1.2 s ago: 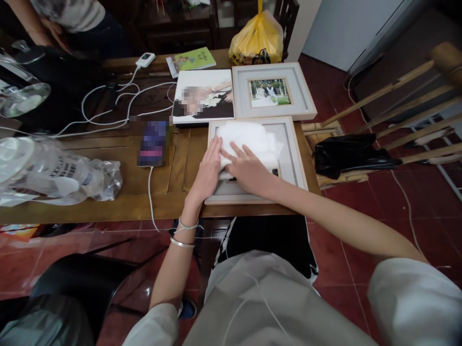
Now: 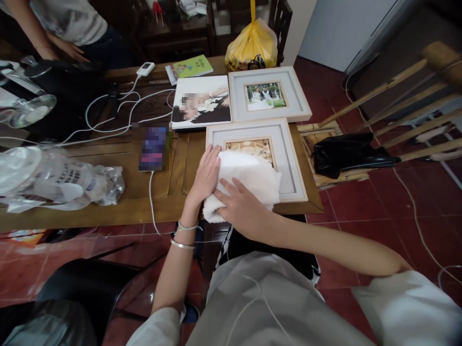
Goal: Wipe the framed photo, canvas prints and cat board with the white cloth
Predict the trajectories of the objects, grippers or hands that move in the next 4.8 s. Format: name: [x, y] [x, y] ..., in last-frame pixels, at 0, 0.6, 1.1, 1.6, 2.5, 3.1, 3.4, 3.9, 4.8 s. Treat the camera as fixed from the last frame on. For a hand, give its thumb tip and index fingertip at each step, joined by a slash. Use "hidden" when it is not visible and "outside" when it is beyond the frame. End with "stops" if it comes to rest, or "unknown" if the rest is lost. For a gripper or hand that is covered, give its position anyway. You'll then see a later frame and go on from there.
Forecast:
white cloth: [242, 183] [315, 178] [326, 177] [247, 115] [314, 150] [283, 111] [287, 160] [276, 132] [270, 130]
left hand: [219, 157]/[224, 146] [223, 164]/[226, 150] [225, 165]/[228, 152] [224, 165]/[230, 154] [225, 165]/[229, 151] [222, 166]/[222, 148] [223, 166]/[222, 149] [224, 166]/[226, 151] [224, 166]/[226, 151]
right hand: [225, 211]/[222, 211] [298, 207]/[283, 209] [316, 203]/[297, 206] [244, 141]/[232, 143] [308, 171]/[293, 181] [290, 138]/[272, 140] [282, 187]/[269, 186] [272, 155]/[252, 151] [262, 156]/[244, 153]

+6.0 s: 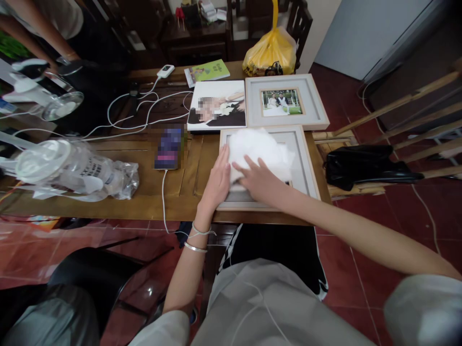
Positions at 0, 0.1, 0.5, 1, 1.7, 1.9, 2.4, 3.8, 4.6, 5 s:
white cloth: [258, 157] [264, 174] [271, 157] [282, 193] [284, 146] [298, 195] [303, 134] [301, 127] [336, 170] [300, 141]
left hand: [229, 163]/[232, 144] [229, 162]/[234, 146] [237, 166]/[239, 156] stops
right hand: [250, 183]/[239, 184] [256, 200]/[243, 201] [265, 178]/[249, 178] [280, 217]/[258, 216] [276, 171]/[260, 169] [302, 221]/[273, 221] [303, 154]/[282, 151] [288, 149]/[273, 145] [322, 191]/[308, 193] [295, 165]/[274, 160]

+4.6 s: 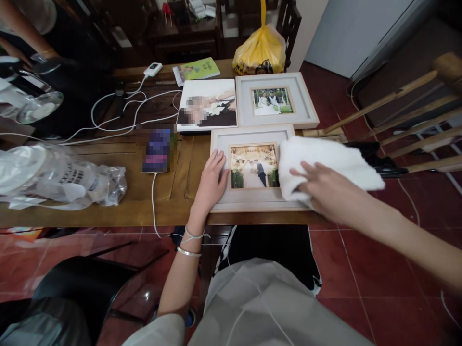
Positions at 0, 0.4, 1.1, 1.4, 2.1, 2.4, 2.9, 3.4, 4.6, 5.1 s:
white cloth: [325, 169] [290, 140] [283, 193] [274, 131] [256, 160] [248, 139] [306, 168] [248, 149] [295, 205] [283, 130]
left hand: [228, 170]/[229, 155] [228, 170]/[229, 156] [227, 170]/[229, 156] [227, 170]/[229, 156] [223, 165]/[224, 147] [218, 164]/[219, 144] [230, 171]/[230, 155] [223, 166]/[221, 144] [225, 169]/[229, 154] [226, 169]/[230, 156]
right hand: [313, 190]/[300, 193] [286, 164]/[265, 160] [286, 218]/[260, 218] [266, 156]/[250, 152] [249, 186]/[234, 184] [238, 165]/[228, 166] [310, 192]/[286, 194] [242, 176]/[228, 176] [306, 236]/[277, 235] [270, 156]/[256, 147]

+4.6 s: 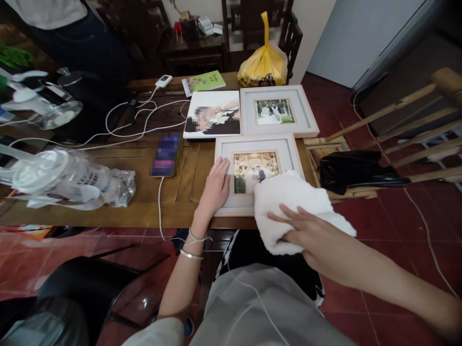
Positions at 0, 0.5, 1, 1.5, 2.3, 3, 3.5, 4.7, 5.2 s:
white cloth: [296, 211] [285, 138] [270, 194] [260, 169] [304, 204] [313, 210] [308, 210] stops
framed wedding photo with golden background: [257, 172] [257, 173] [259, 174] [259, 174] [254, 181] [231, 161] [305, 148] [380, 126] [368, 103]
framed wedding photo with green garden background: [274, 111] [274, 111] [274, 111] [274, 111] [274, 111] [274, 111] [274, 111] [282, 111] [296, 91]
left hand: [229, 175]/[233, 161] [229, 175]/[234, 162] [229, 175]/[233, 162] [227, 173]/[230, 157] [222, 186]/[221, 182] [180, 187]/[187, 188] [248, 142]/[254, 146] [265, 131]/[262, 129] [251, 128]/[249, 124]
right hand: [306, 241]/[278, 240] [272, 163]/[259, 154] [275, 219]/[250, 217] [256, 196]/[238, 195] [324, 238]/[311, 249] [299, 234]/[288, 229] [393, 184]/[351, 162] outside unknown

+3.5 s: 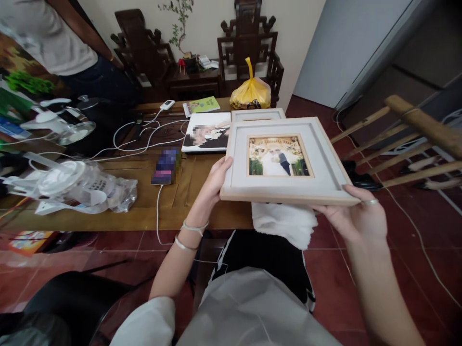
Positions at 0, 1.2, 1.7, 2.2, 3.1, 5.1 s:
white cloth: [284, 215] [284, 215] [284, 215] [284, 215] [284, 215] [345, 195]
framed wedding photo with golden background: [279, 157] [330, 140] [322, 123] [315, 108] [265, 130] [258, 129]
framed wedding photo with green garden background: [260, 121] [264, 128] [267, 114] [220, 179] [222, 185] [223, 183]
left hand: [233, 152]/[240, 156] [251, 144]/[249, 142] [235, 142]/[235, 139] [181, 219]/[178, 203] [197, 222]/[193, 222] [202, 220]/[197, 217]
right hand: [342, 182]/[314, 166] [409, 176]/[422, 143] unknown

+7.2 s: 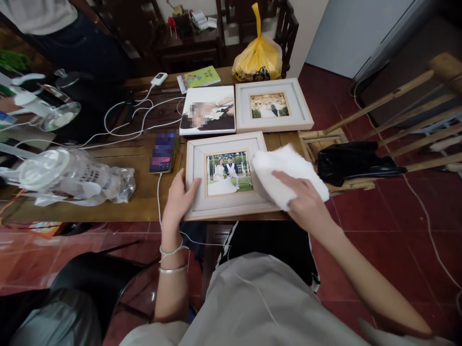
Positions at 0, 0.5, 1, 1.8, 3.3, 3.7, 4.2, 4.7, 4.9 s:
white cloth: [289, 177] [297, 182] [302, 177] [296, 129] [291, 122] [291, 172] [286, 139] [297, 190] [293, 181]
framed wedding photo with green garden background: [230, 173] [241, 171] [246, 169] [248, 168] stops
left hand: [198, 179]/[189, 170] [209, 176]/[205, 164] [214, 179]/[221, 163] [219, 172]/[224, 159] [223, 171]/[227, 158] stops
right hand: [292, 195]/[279, 196] [292, 207]/[290, 221] [298, 202]/[296, 214] [285, 155]/[271, 134] [293, 149]/[282, 153] [284, 197]/[277, 200] [281, 160]/[270, 159] [282, 211]/[277, 213] [283, 202]/[273, 201]

